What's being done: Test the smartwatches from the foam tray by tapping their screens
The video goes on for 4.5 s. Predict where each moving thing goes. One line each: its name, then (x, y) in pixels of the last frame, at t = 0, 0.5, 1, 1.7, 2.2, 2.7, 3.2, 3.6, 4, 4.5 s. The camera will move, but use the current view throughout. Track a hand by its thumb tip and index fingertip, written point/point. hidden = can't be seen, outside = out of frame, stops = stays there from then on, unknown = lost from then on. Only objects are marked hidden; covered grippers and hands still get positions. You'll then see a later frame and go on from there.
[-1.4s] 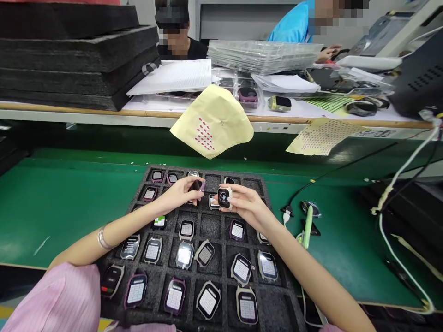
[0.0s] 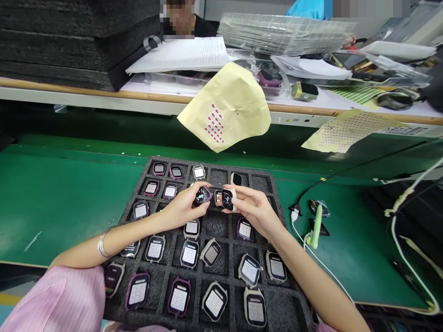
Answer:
left hand: (207, 204)/(212, 188) (210, 207)/(214, 189) (207, 203)/(211, 186) (211, 203)/(209, 188) (206, 204)/(213, 186) (212, 207)/(209, 191) (209, 209)/(212, 196) stops
right hand: (232, 200)/(225, 187) (232, 201)/(225, 187) (234, 200)/(226, 187) (233, 197)/(226, 189) (234, 201)/(227, 184) (235, 201)/(227, 182) (232, 213)/(225, 194) stops

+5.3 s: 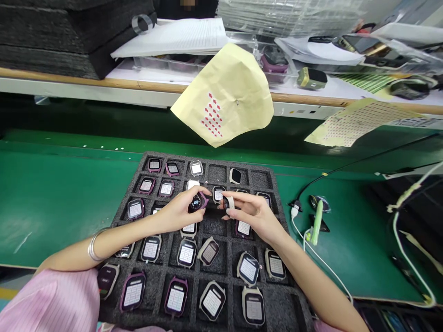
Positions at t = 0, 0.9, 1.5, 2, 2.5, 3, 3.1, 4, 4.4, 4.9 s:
purple smartwatch: (197, 203) (203, 196) (203, 198) (200, 195) (197, 199) (198, 198) (199, 196) (198, 197) (196, 201) (198, 203)
beige smartwatch: (228, 205) (230, 201) (231, 204) (246, 194) (258, 171) (258, 175) (258, 175) (258, 183) stops
beige smartwatch: (235, 175) (235, 175) (235, 175) (235, 175) (235, 175) (236, 175) (237, 174) (223, 198) (225, 200) (225, 204)
left hand: (203, 209)/(211, 195) (206, 202)/(211, 185) (205, 204)/(211, 187) (206, 206)/(209, 186) (205, 207)/(209, 192) (205, 207)/(212, 191) (206, 205)/(213, 186) (208, 205)/(210, 188) (204, 208)/(210, 192) (203, 210)/(212, 194)
right hand: (229, 210)/(222, 191) (232, 202)/(224, 183) (231, 201)/(223, 184) (240, 201)/(239, 181) (251, 174)/(250, 185) (232, 175)/(234, 170) (230, 177)/(234, 171) (228, 200)/(220, 183) (231, 201)/(221, 185) (228, 208)/(222, 191)

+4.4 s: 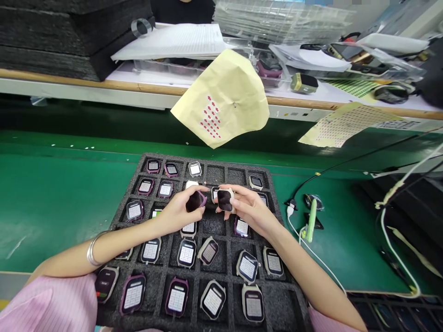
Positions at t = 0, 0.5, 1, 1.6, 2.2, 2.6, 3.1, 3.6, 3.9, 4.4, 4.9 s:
right hand: (230, 200)/(220, 185) (227, 207)/(221, 191) (228, 204)/(222, 189) (227, 206)/(220, 189) (226, 203)/(221, 186) (227, 203)/(221, 188) (231, 191)/(223, 181) (231, 198)/(224, 185) (227, 199)/(224, 188) (224, 208)/(221, 185) (223, 205)/(219, 185)

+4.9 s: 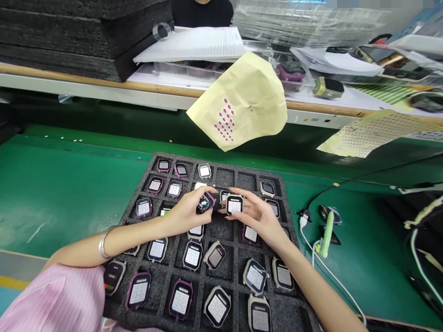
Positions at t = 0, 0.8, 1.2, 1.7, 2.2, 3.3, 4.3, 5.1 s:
purple smartwatch: (205, 203) (204, 200) (203, 200) (203, 197) (201, 193) (211, 198) (210, 197) (209, 192)
left hand: (211, 209)/(218, 194) (208, 207)/(216, 193) (209, 205)/(215, 190) (208, 204)/(214, 188) (209, 200)/(213, 183) (215, 202)/(219, 186) (217, 200)/(217, 189) (214, 191)/(215, 182)
right hand: (233, 211)/(230, 189) (233, 210)/(230, 189) (233, 210)/(230, 190) (233, 209)/(230, 189) (233, 211)/(230, 190) (234, 208)/(230, 190) (237, 203)/(232, 188) (240, 200)/(234, 185)

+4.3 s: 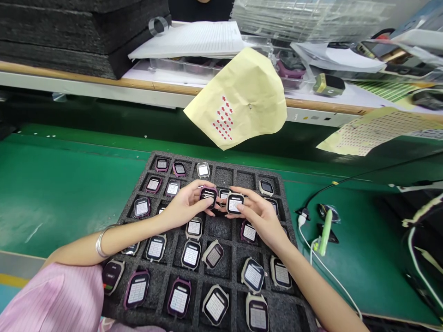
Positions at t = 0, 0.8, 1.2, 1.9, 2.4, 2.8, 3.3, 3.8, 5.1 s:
purple smartwatch: (208, 196) (207, 192) (207, 196) (209, 195) (213, 201) (216, 205) (216, 206) (212, 204) (205, 195)
beige smartwatch: (235, 203) (236, 200) (235, 202) (234, 202) (230, 195) (228, 195) (226, 194) (224, 193) (238, 198)
left hand: (215, 200)/(215, 188) (212, 191)/(213, 181) (214, 204)/(214, 185) (212, 197)/(215, 184) (219, 223)/(220, 185) (219, 220)/(224, 197) (219, 220)/(224, 199) (218, 213)/(220, 193) (207, 202)/(213, 181)
right hand: (235, 203)/(230, 187) (238, 199)/(232, 184) (237, 200)/(231, 186) (235, 201)/(230, 187) (227, 200)/(225, 186) (211, 205)/(208, 193) (212, 208)/(210, 191) (228, 194)/(220, 178) (237, 194)/(234, 181)

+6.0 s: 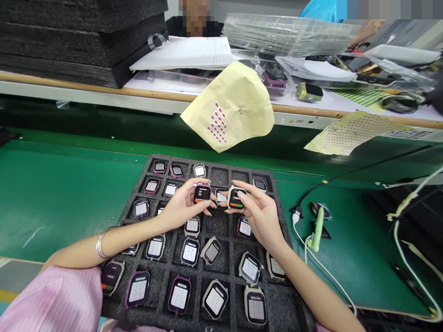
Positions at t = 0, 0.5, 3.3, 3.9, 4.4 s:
purple smartwatch: (202, 195) (201, 195) hidden (210, 202) (207, 200)
beige smartwatch: (237, 197) (237, 198) (250, 191) (241, 199) (240, 198)
left hand: (213, 202)/(211, 182) (207, 193)/(211, 184) unknown
right hand: (238, 192)/(233, 181) (238, 193)/(232, 181) (248, 199)/(251, 167) (239, 197)/(237, 184) (237, 206)/(239, 179)

